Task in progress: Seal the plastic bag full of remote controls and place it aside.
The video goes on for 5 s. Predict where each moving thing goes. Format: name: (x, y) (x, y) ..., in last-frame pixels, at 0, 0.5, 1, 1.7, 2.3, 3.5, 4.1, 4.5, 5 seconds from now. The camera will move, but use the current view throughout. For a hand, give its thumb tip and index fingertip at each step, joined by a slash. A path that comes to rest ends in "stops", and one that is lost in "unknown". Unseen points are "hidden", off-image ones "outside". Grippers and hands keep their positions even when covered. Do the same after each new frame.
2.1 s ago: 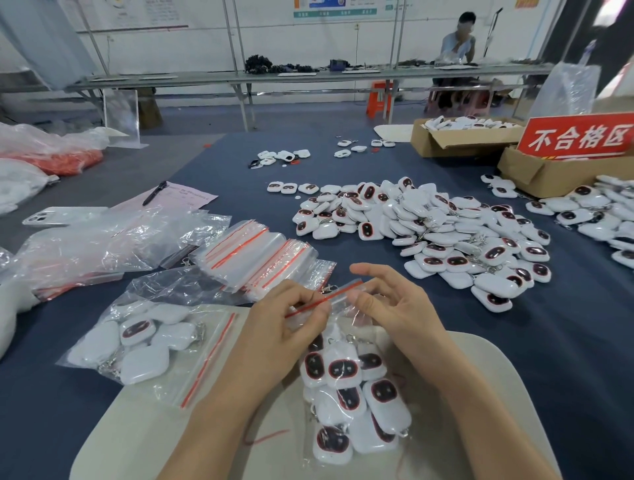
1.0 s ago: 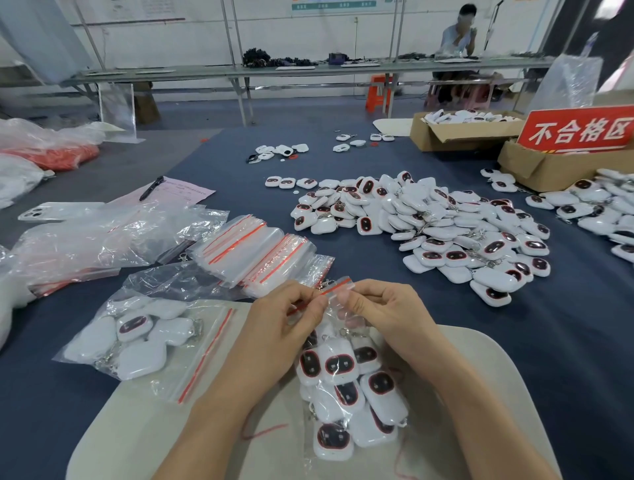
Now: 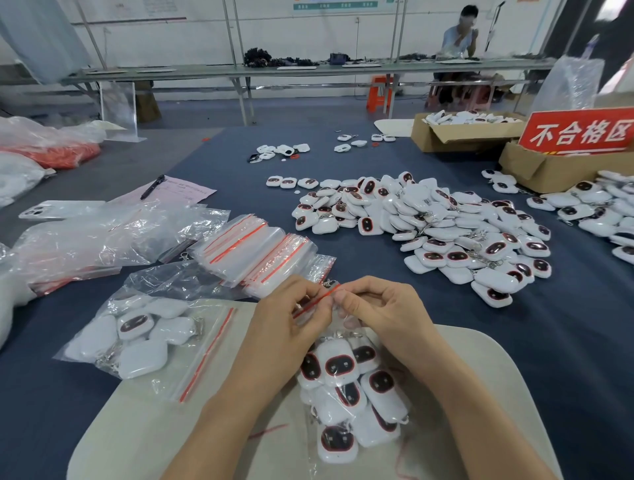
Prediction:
clear zip bag full of white remotes: (351, 379) (351, 379) (351, 380) (349, 377) (349, 374) (352, 370) (351, 369) (329, 341) (134, 307)
left hand: (333, 300)/(331, 307) (331, 301)/(329, 303) (333, 297)/(333, 299) (344, 288)/(340, 300) (349, 283)/(344, 297) (299, 324)/(287, 342) (281, 322)/(277, 339) (270, 276)/(281, 291) (156, 307)/(157, 312)
right hand: (336, 294)/(331, 293) (338, 288)/(332, 292) (339, 287)/(331, 295) (342, 283)/(341, 291) (350, 277)/(342, 284) (359, 275)/(354, 281) (356, 273)/(352, 284) (342, 244)/(337, 252) (280, 218)/(272, 213)

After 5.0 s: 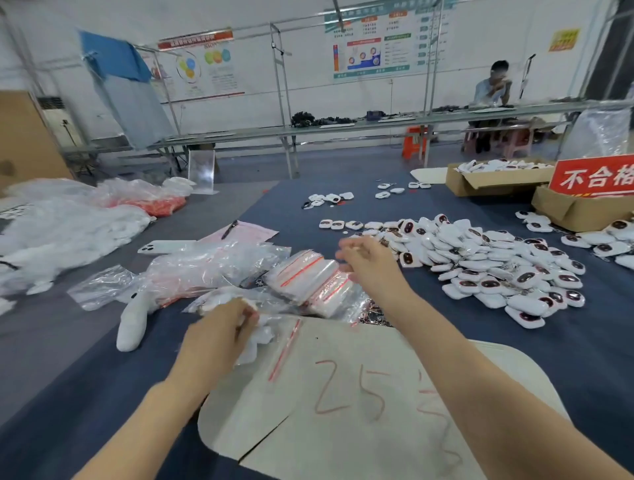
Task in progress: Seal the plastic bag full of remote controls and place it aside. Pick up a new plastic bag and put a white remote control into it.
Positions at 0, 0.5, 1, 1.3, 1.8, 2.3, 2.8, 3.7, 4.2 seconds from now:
single clear zip bag with red strip: hidden hidden (349, 279) (348, 252) (380, 271) (415, 312) (428, 318) (488, 365) (503, 385)
folded bundle of empty zip bags: (332, 292) (332, 292) (342, 284) (349, 280) (360, 293) (338, 291) stops
left hand: (254, 312)/(252, 317) (348, 308)/(340, 307) (335, 294)/(340, 307) (315, 255)/(320, 262) (341, 273)/(345, 279) (360, 310)/(362, 327) (359, 315)/(379, 316) (444, 348)/(439, 339) (442, 366)/(437, 362)
right hand: (343, 249)/(338, 246) (403, 301)/(390, 295) (412, 301)/(400, 290) (415, 299)/(403, 287) (471, 269)/(428, 267) (454, 310)/(458, 289) (498, 282)/(478, 278) (588, 266)/(556, 329) (510, 319)/(508, 332)

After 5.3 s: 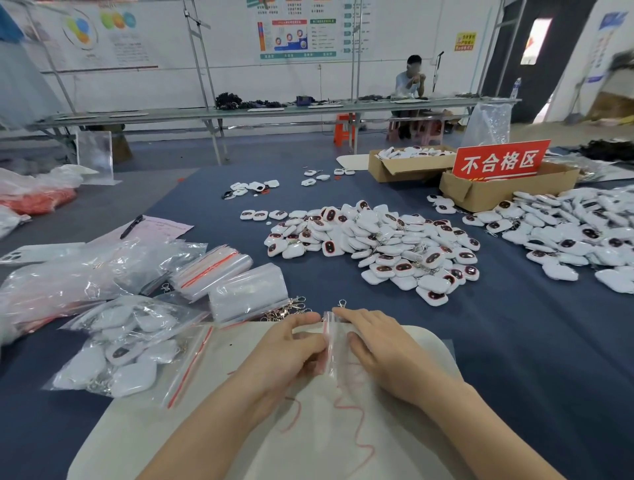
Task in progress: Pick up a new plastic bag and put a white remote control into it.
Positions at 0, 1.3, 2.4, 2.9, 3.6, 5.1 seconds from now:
single clear zip bag with red strip: (381, 361) (380, 384) (346, 376) stops
white keychain remote control: (384, 269) (384, 269) hidden (390, 267) (322, 271) (315, 277)
left hand: (323, 344)/(322, 321) (294, 358)/(318, 354) (290, 295)/(311, 301) (385, 271)/(376, 258) (326, 289)/(321, 272) (315, 286)/(323, 282)
right hand: (351, 331)/(333, 307) (344, 323)/(338, 334) (370, 282)/(357, 273) (404, 270)/(398, 255) (324, 282)/(321, 254) (325, 290)/(320, 280)

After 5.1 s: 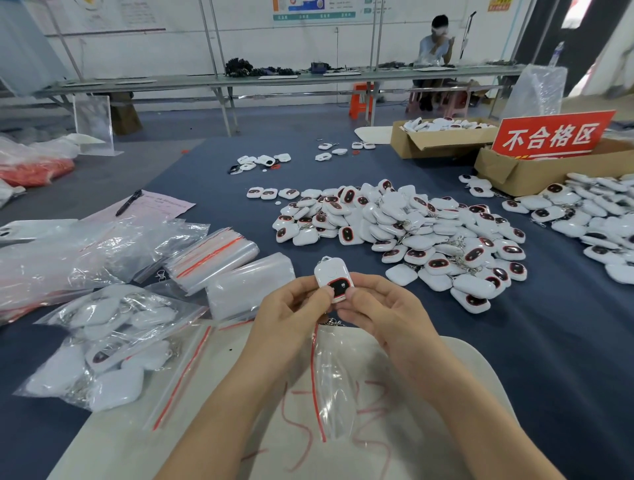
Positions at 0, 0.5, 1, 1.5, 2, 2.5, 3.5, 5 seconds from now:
white keychain remote control: (334, 278) (339, 283) (335, 283) (334, 288) (323, 292) (322, 295) (343, 286) (350, 296)
left hand: (332, 287)/(342, 281) (332, 290)/(346, 284) (329, 288)/(342, 281) (328, 283)/(343, 292) (324, 284)/(332, 289) (321, 287)/(332, 297) (324, 291)/(333, 276) (321, 280)/(324, 264)
right hand: (345, 291)/(339, 280) (347, 290)/(339, 296) (346, 290)/(336, 298) (342, 293)/(338, 303) (335, 303)/(332, 306) (334, 301)/(330, 304) (354, 290)/(346, 269) (339, 303)/(331, 279)

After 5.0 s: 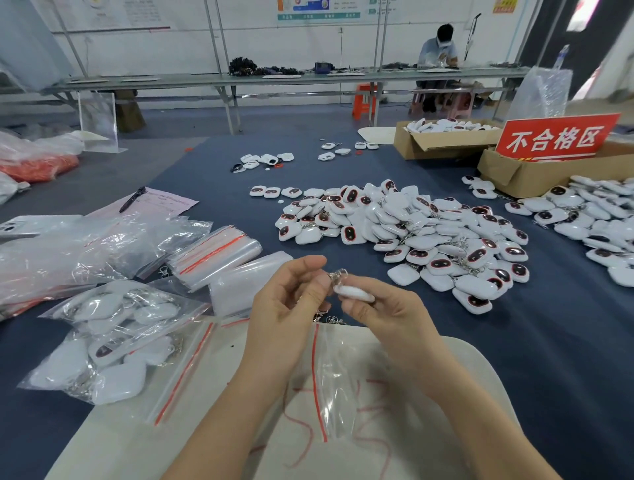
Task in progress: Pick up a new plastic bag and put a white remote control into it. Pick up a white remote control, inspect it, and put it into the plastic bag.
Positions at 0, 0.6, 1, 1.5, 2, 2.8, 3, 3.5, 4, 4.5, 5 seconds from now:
single clear zip bag with red strip: (364, 389) (364, 389) (364, 389) (364, 389) (386, 409) (384, 418) (383, 420) (385, 417) (361, 417) stops
white keychain remote control: (354, 293) (353, 276) (362, 276) (310, 304) (300, 359) (356, 427) (361, 429) (389, 433) stops
white keychain remote control: (402, 274) (402, 274) (402, 274) (402, 274) (402, 274) (402, 274) (402, 274) (402, 274) (405, 273) (408, 273) (351, 273)
left hand: (324, 278)/(327, 262) (311, 282)/(327, 276) (318, 293)/(338, 288) (293, 306)/(303, 288) (286, 366)/(303, 355) (338, 418)/(337, 435) (341, 390)/(340, 410) (323, 373)/(323, 392) (289, 319)/(300, 318) (408, 280)/(399, 259) (341, 276)/(362, 281)
right hand: (341, 301)/(334, 277) (352, 281)/(347, 267) (375, 270)/(367, 253) (321, 316)/(314, 278) (341, 361)/(325, 368) (341, 350)/(323, 359) (344, 351)/(318, 340) (367, 342)/(337, 339) (388, 281)/(367, 273) (445, 275)/(438, 260) (372, 273)/(364, 262)

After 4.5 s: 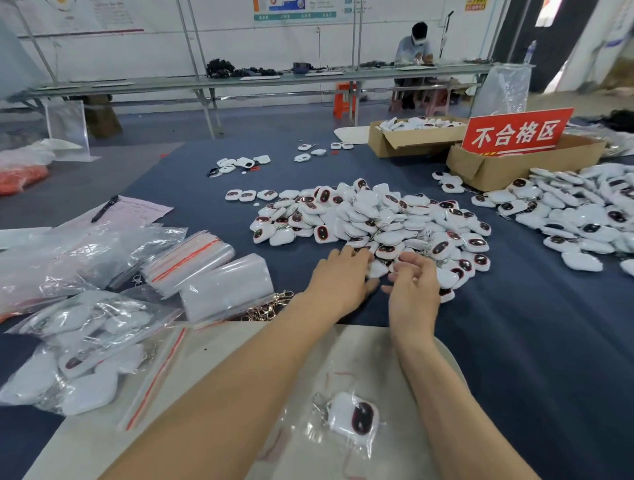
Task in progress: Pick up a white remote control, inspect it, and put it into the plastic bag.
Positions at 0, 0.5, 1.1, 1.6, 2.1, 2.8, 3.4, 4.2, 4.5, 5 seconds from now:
white keychain remote control: (376, 268) (318, 271) (309, 278) (309, 278) (313, 278) (312, 281) (305, 286) (311, 287) (311, 278) (307, 287)
left hand: (376, 276)/(368, 255) (309, 275)/(329, 279) (303, 288)/(318, 284) (304, 287)/(319, 285) (307, 287)/(322, 284) (307, 282)/(317, 276) (305, 283)/(315, 284) (307, 292)/(321, 275) (312, 284)/(309, 262) (310, 294)/(315, 268)
right hand: (409, 268)/(402, 254) (339, 270)/(330, 261) (338, 279)/(315, 263) (337, 282)/(315, 266) (328, 283)/(317, 270) (325, 289)/(316, 276) (318, 294)/(308, 278) (324, 282)/(312, 272) (328, 267)/(314, 280) (306, 298)/(304, 285)

